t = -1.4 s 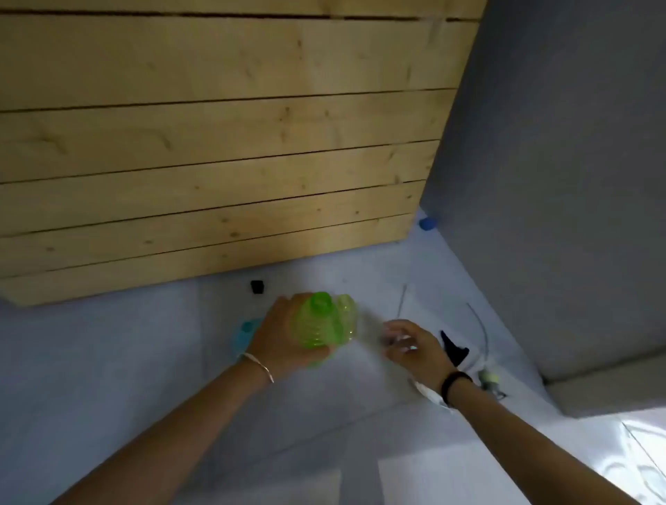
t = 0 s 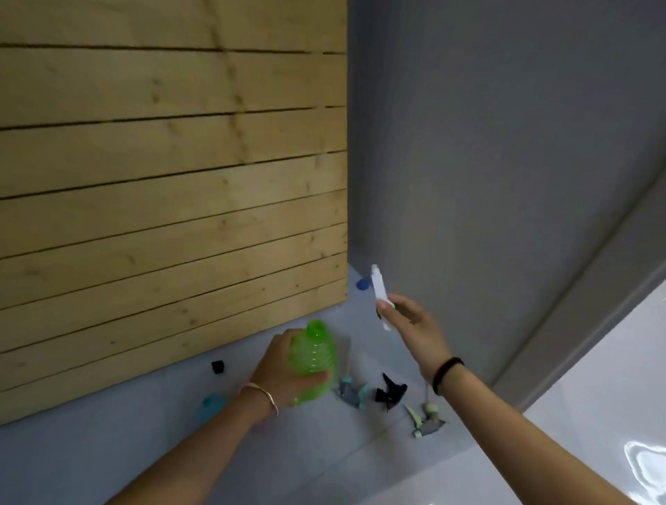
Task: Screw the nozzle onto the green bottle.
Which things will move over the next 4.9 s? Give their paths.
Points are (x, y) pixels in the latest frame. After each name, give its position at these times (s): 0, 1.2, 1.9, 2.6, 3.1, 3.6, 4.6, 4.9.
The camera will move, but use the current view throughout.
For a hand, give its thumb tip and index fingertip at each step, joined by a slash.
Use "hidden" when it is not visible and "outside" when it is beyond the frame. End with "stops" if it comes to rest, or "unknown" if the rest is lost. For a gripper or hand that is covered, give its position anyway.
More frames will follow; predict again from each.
green ribbed translucent bottle: (311, 359) (220, 394) (212, 412) (183, 409) (188, 384) (213, 369) (211, 389) (195, 401)
white spray nozzle with green trigger: (380, 294) (257, 275) (237, 274) (237, 244) (276, 226) (278, 225) (220, 237) (205, 242)
left hand: (330, 380)/(312, 341) (265, 398)/(243, 341) (270, 396)/(251, 334) (267, 360)/(220, 275) (186, 298)/(240, 305) (228, 324)/(267, 310) (263, 356)/(242, 323) (239, 351)/(246, 330)
right hand: (378, 304)/(376, 303) (278, 262)/(255, 270) (241, 321)/(237, 296) (242, 272)/(229, 262) (243, 247)/(237, 255) (270, 241)/(253, 241) (221, 277)/(235, 267) (225, 283)/(234, 275)

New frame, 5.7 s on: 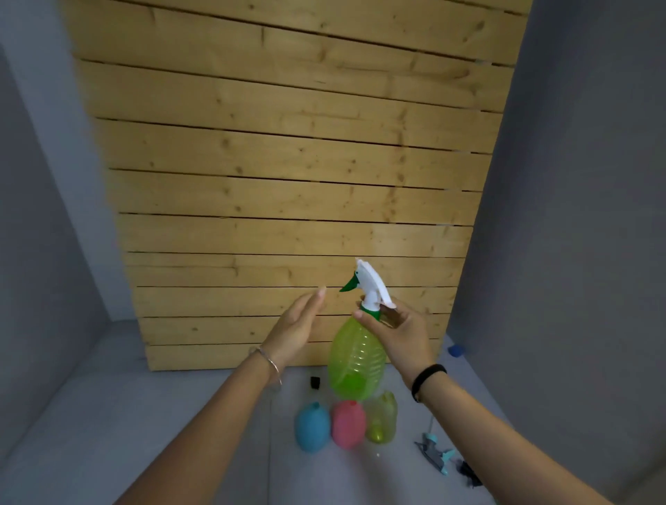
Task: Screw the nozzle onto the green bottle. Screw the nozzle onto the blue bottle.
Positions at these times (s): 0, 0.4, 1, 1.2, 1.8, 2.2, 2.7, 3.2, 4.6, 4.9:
green ribbed translucent bottle: (357, 358) (292, 368) (269, 419) (274, 428) (279, 434) (277, 434) (273, 427) stops
white spray nozzle with green trigger: (370, 286) (283, 327) (267, 395) (273, 405) (279, 406) (277, 404) (277, 396) stops
blue plastic bottle: (312, 427) (312, 427) (312, 427) (312, 427) (313, 436) (312, 437) (320, 407) (383, 386) (382, 434) (379, 387)
grey and light blue spray nozzle: (434, 453) (434, 453) (434, 453) (434, 453) (434, 453) (434, 453) (434, 453) (434, 453) (439, 423) (455, 372)
left hand: (323, 289)/(335, 289) (293, 293)/(302, 299) (275, 369)/(280, 374) (281, 379)/(285, 384) (285, 378)/(288, 385) (284, 379)/(284, 385) (299, 363)/(290, 355) (394, 392)/(387, 361) (410, 429)/(395, 407) (408, 392)/(390, 366)
right hand: (355, 314)/(361, 300) (280, 351)/(279, 328) (310, 405)/(307, 390) (314, 415)/(312, 401) (309, 409)/(308, 397) (308, 408)/(309, 399) (321, 382)/(321, 372) (398, 348)/(398, 345) (435, 433)/(442, 431) (457, 378)/(455, 380)

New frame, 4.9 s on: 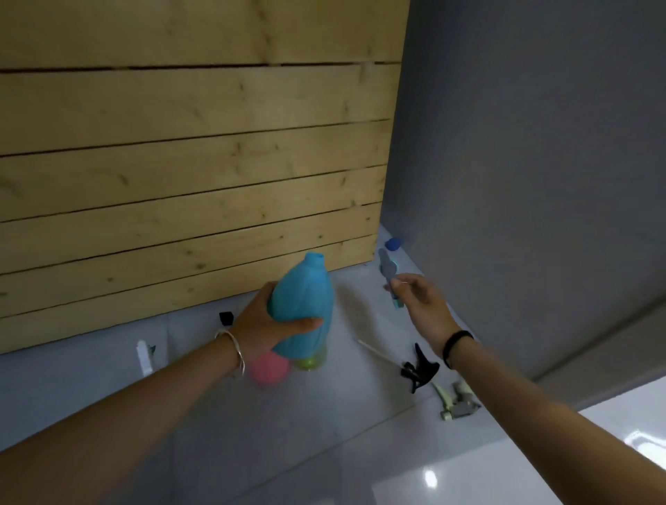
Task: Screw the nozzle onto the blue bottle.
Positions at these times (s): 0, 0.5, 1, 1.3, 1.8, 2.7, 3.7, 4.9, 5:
blue plastic bottle: (302, 307) (218, 288) (178, 332) (176, 336) (224, 346) (229, 307) (218, 244) (146, 222) (142, 230)
grey and light blue spray nozzle: (390, 274) (372, 110) (402, 16) (414, 13) (323, 200) (359, 117) (459, 104) (475, 15) (464, 20)
left hand: (319, 323)/(299, 286) (269, 320)/(208, 245) (238, 362)/(172, 284) (236, 365)/(170, 287) (278, 397)/(229, 273) (313, 347)/(230, 226) (70, 181)/(239, 225) (55, 208)/(184, 173) unknown
right hand: (393, 281)/(391, 284) (406, 87)/(358, 107) outside outside (255, 237)/(270, 212) (267, 184)/(276, 163) (345, 104)/(331, 121) (334, 35)/(308, 70) (327, 35)/(313, 78)

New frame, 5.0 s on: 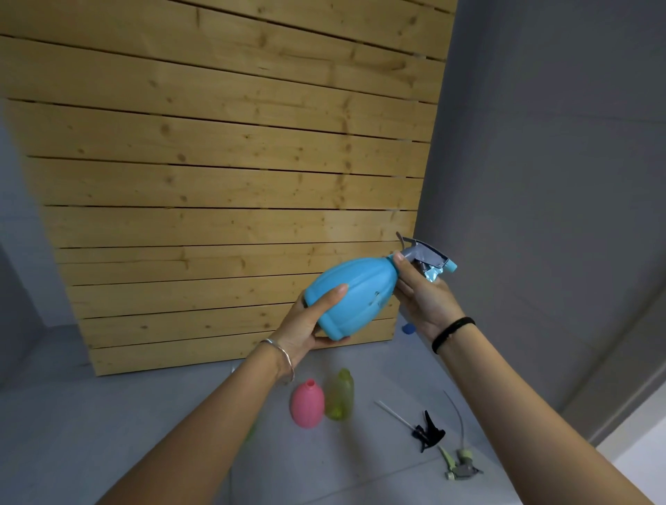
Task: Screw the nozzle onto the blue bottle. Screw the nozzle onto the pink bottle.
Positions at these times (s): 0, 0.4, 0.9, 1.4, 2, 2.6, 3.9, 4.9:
green ribbed translucent bottle: (251, 430) (251, 430) (251, 430) (251, 430) (241, 412) (241, 414) (240, 415) (236, 417)
white spray nozzle with green trigger: (234, 370) (234, 370) (234, 370) (234, 370) (234, 369) (232, 374) (235, 377) (233, 389)
blue plastic bottle: (351, 296) (322, 319) (276, 325) (271, 376) (270, 405) (270, 405) (269, 407) (277, 414)
grey and light blue spray nozzle: (426, 258) (356, 248) (300, 277) (274, 345) (272, 380) stops
pink plastic bottle: (307, 404) (307, 404) (307, 404) (307, 404) (307, 404) (307, 404) (307, 404) (306, 391)
left hand: (352, 294)/(346, 284) (320, 317)/(335, 317) (289, 348)/(266, 303) (232, 364)/(224, 367) (242, 389)/(241, 390) (242, 390)/(240, 393) (238, 379)/(240, 387) (291, 345)/(282, 338)
right hand: (394, 254)/(385, 256) (338, 257)/(341, 257) (301, 261)/(299, 270) (270, 340)/(270, 332) (268, 378)/(268, 369) (266, 375)/(269, 365) (261, 379)/(270, 397) (312, 370)/(312, 367)

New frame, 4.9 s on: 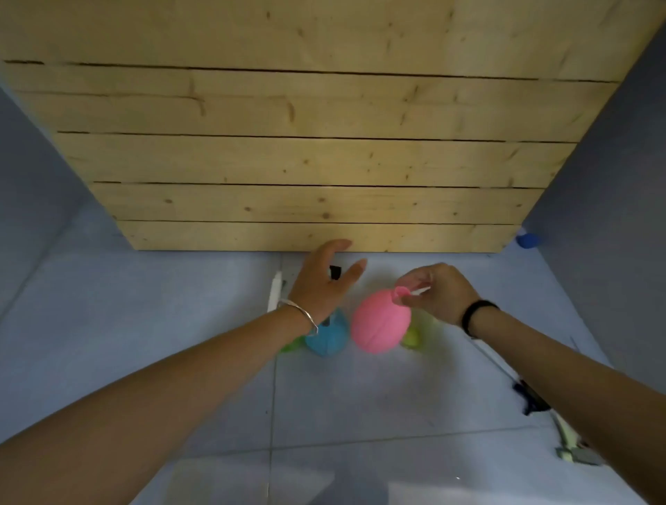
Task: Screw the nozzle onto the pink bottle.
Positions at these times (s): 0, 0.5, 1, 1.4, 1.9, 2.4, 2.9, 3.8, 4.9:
pink plastic bottle: (380, 320) (486, 352) (494, 374) (493, 369) (515, 368) (655, 309) (621, 336) outside outside
black spray nozzle: (532, 398) (532, 398) (545, 393) (545, 394) (600, 373) outside hidden hidden hidden
left hand: (365, 262)/(351, 244) (503, 379)/(483, 323) (518, 400)/(492, 349) (516, 393)/(493, 345) (537, 396)/(517, 341) outside/(643, 256) outside/(578, 243) outside unknown
right hand: (394, 300)/(394, 294) (546, 327)/(533, 316) (535, 376)/(548, 396) (533, 383)/(562, 404) (590, 364)/(598, 375) outside unknown

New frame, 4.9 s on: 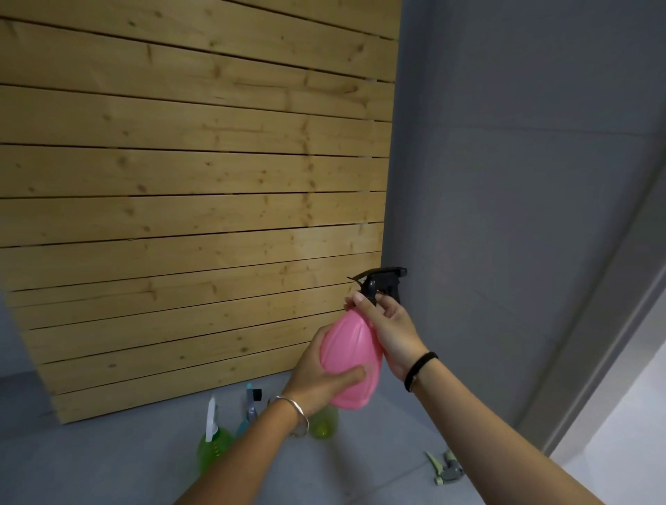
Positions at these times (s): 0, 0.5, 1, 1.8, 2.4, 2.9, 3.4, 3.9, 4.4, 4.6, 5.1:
pink plastic bottle: (352, 357) (343, 354) (342, 352) (343, 345) (317, 349) (293, 362) (284, 393) (284, 416) stops
black spray nozzle: (380, 283) (373, 283) (350, 274) (362, 276) (333, 289) (308, 322) (288, 369) (286, 394) stops
left hand: (371, 370)/(345, 324) (365, 363)/(338, 319) (363, 362)/(338, 318) (365, 358)/(337, 314) (340, 370)/(314, 319) (296, 383)/(269, 340) (258, 392)/(240, 386) (255, 401)/(240, 402) (257, 400)/(245, 399) (256, 394)/(241, 389) (293, 387)/(285, 361)
right hand: (353, 295)/(357, 292) (346, 300)/(341, 290) (344, 301)/(342, 292) (350, 292)/(345, 286) (323, 322)/(319, 298) (309, 320)/(298, 331) (288, 368)/(283, 383) (285, 394)/(285, 411) (288, 396)/(290, 409) (291, 389)/(291, 392) (321, 395)/(323, 386)

